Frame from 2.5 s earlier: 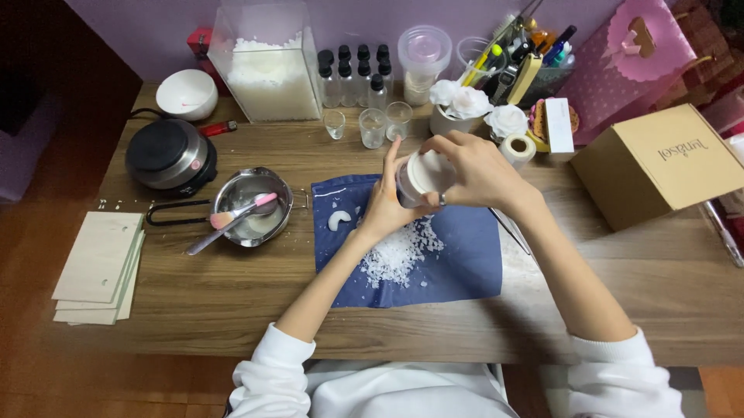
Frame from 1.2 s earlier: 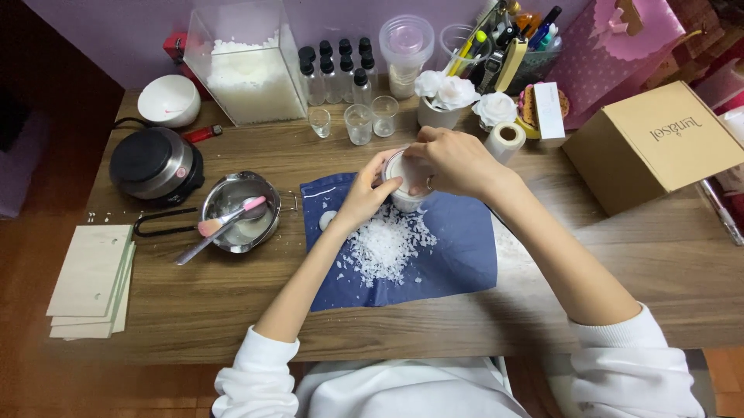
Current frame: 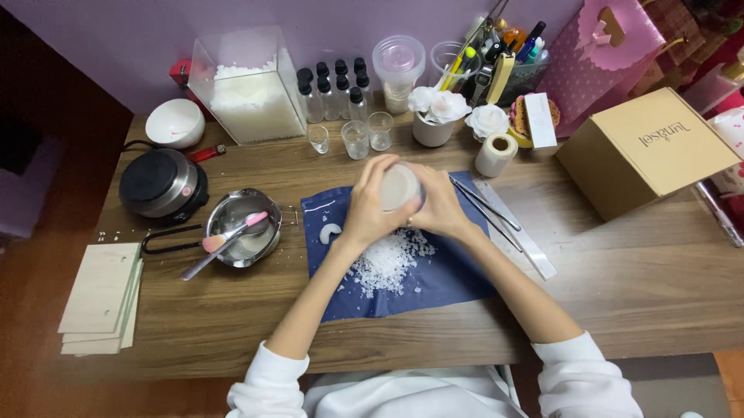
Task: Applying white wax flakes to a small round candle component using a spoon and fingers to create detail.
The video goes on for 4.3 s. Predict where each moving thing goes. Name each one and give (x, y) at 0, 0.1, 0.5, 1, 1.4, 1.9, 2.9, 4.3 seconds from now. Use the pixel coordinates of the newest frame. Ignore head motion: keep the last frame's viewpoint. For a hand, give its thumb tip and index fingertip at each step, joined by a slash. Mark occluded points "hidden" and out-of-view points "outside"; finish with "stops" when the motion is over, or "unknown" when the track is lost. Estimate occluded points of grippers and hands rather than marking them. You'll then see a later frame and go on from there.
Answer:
clear plastic cup of wax flakes: (399, 192) (392, 193) (381, 203) (380, 200) (381, 200) (386, 200) (399, 189) (417, 193)
round white disc: (398, 186) (380, 189) hidden hidden hidden hidden (374, 172) (395, 169)
left hand: (418, 203)/(399, 157) (391, 188)/(384, 159) (359, 182)/(364, 167) (353, 179)/(364, 164) (353, 179)/(366, 165) (367, 176)/(367, 164) (370, 140)/(379, 134) (378, 141)/(387, 130)
right hand: (394, 214)/(394, 167) (386, 226)/(384, 168) (380, 231)/(373, 177) (389, 222)/(376, 177) (383, 225)/(371, 183) (380, 225)/(378, 174) (376, 210)/(414, 162) (406, 215)/(424, 157)

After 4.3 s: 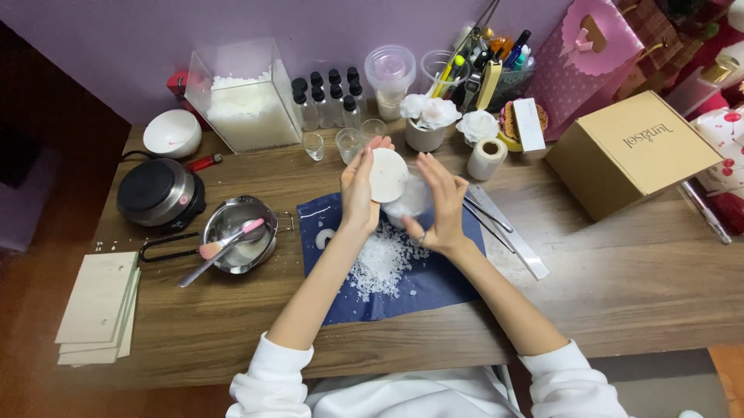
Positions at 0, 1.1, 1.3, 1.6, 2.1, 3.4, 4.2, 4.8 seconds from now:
clear plastic cup of wax flakes: (409, 199) (395, 204) stops
round white disc: (387, 175) (377, 203) (330, 249) (298, 286) (261, 310) stops
long metal spoon: (220, 254) (220, 254) (220, 254) (220, 254) (220, 254) (213, 260) (313, 231) (315, 233)
pink-handled brush: (231, 238) (231, 238) (231, 238) (231, 238) (231, 238) (234, 240) (387, 225) (409, 234)
left hand: (369, 148)/(378, 137) (338, 176)/(355, 167) (319, 222)/(325, 223) (317, 253)/(321, 254) (315, 251)/(317, 251) (202, 262)/(202, 276) (290, 214)/(297, 237) (303, 229)/(309, 244)
right hand: (398, 220)/(414, 163) (418, 201)/(413, 164) (424, 212)/(423, 207) (418, 241)/(427, 236) (382, 270)/(381, 258) (248, 229)/(246, 229) (393, 235)/(395, 228) (401, 231)/(403, 230)

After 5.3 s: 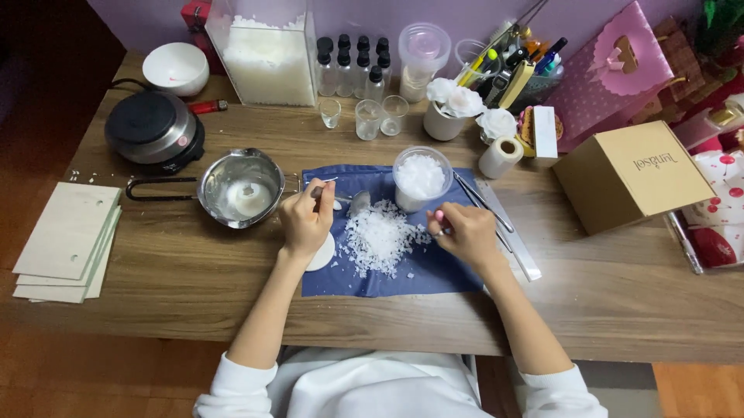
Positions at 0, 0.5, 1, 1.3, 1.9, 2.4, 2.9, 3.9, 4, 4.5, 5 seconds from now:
long metal spoon: (335, 197) (340, 200) (346, 202) (333, 206) (337, 216) (346, 207) (341, 201) (386, 151) (389, 153) (384, 167) (315, 187)
pink-handled brush: (438, 217) (413, 220) (406, 220) (434, 224) (406, 224) (406, 225) (416, 220) (465, 161) (464, 163) (455, 172) (444, 220)
left hand: (329, 183)/(327, 203) (330, 183)/(329, 209) (329, 182)/(330, 207) (320, 182)/(320, 208) (325, 187)/(320, 217) (332, 181)/(343, 220) (317, 172)/(331, 208) (383, 131)/(380, 163) (391, 135)/(382, 159) (393, 166)/(381, 178) (293, 171)/(309, 199)
right hand: (432, 215)/(440, 222) (404, 216)/(406, 216) (402, 217)/(402, 215) (425, 218)/(436, 234) (394, 222)/(400, 226) (402, 221)/(403, 221) (417, 215)/(419, 218) (468, 151)/(469, 153) (469, 153)/(468, 156) (461, 174)/(457, 172) (443, 222)/(443, 218)

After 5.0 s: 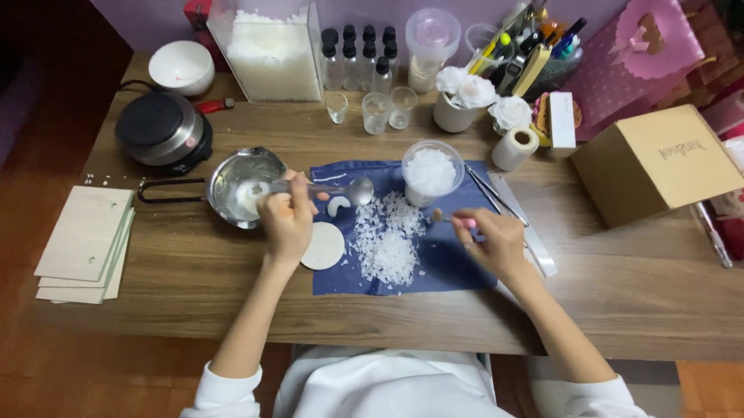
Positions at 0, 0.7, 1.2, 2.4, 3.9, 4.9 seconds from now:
long metal spoon: (322, 188) (356, 202) (360, 200) (390, 144) (399, 165) (336, 183)
pink-handled brush: (455, 218) (431, 219) (420, 222) (466, 167) (452, 180) (456, 221)
left hand: (299, 173)/(317, 200) (350, 179)/(352, 205) (344, 175)/(354, 207) (379, 118)/(389, 154) (405, 167)/(397, 173) (323, 181)/(330, 190)
right hand: (454, 220)/(454, 216) (427, 217)/(423, 221) (417, 215)/(412, 223) (475, 155)/(460, 164) (462, 196)/(450, 185) (468, 233)/(461, 230)

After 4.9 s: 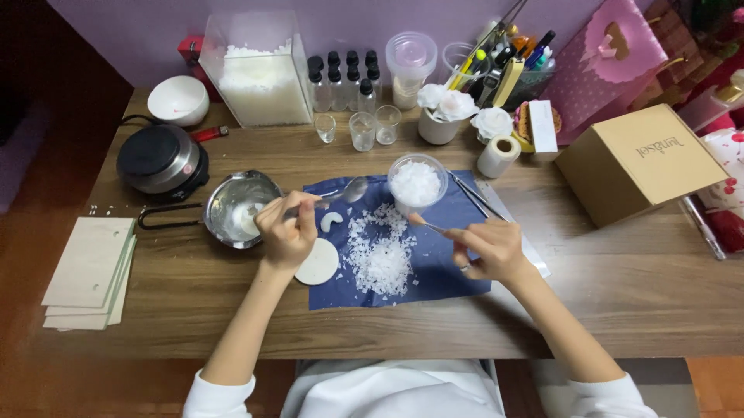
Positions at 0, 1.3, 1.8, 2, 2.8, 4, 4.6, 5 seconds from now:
long metal spoon: (323, 200) (325, 227) (346, 227) (349, 225) (346, 213) (381, 188) (378, 193) (358, 193)
pink-handled brush: (442, 230) (449, 241) (424, 251) (422, 250) (414, 242) (453, 190) (443, 188) (456, 224)
left hand: (310, 199)/(318, 207) (320, 217)/(314, 236) (331, 210)/(334, 234) (334, 209)/(339, 231) (322, 188)/(337, 218) (387, 195)/(381, 193) (387, 198)/(381, 194) (344, 196)/(351, 197)
right hand: (454, 242)/(447, 239) (452, 253)/(447, 247) (419, 249)/(415, 251) (413, 249)/(409, 250) (415, 239)/(409, 238) (463, 197)/(457, 188) (461, 200)/(447, 194) (470, 238)/(460, 226)

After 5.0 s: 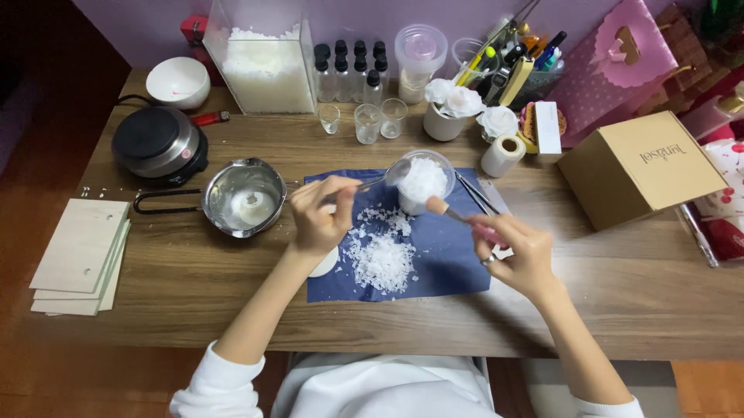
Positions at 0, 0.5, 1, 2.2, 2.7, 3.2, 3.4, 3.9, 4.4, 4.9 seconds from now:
long metal spoon: (366, 185) (346, 189) (412, 203) (456, 136) (457, 138) (458, 140) (458, 140) (472, 133) (457, 147) (459, 150)
pink-handled brush: (464, 219) (446, 239) stops
left hand: (352, 188)/(359, 189) (307, 178)/(327, 199) (404, 199)/(406, 210) (409, 178)/(405, 165) (425, 183)/(419, 162) (423, 184)/(416, 163) (422, 183)/(415, 162) (414, 161)/(416, 143) (397, 169)/(406, 151) (418, 170)/(413, 155)
right hand: (477, 234)/(468, 222) (458, 250)/(457, 221) (421, 213)/(415, 181) (434, 139)/(430, 153) (433, 143)/(433, 156) (434, 145)/(435, 161) (433, 145)/(435, 160) (454, 130)/(449, 141) (438, 145)/(438, 139) (437, 150)/(442, 153)

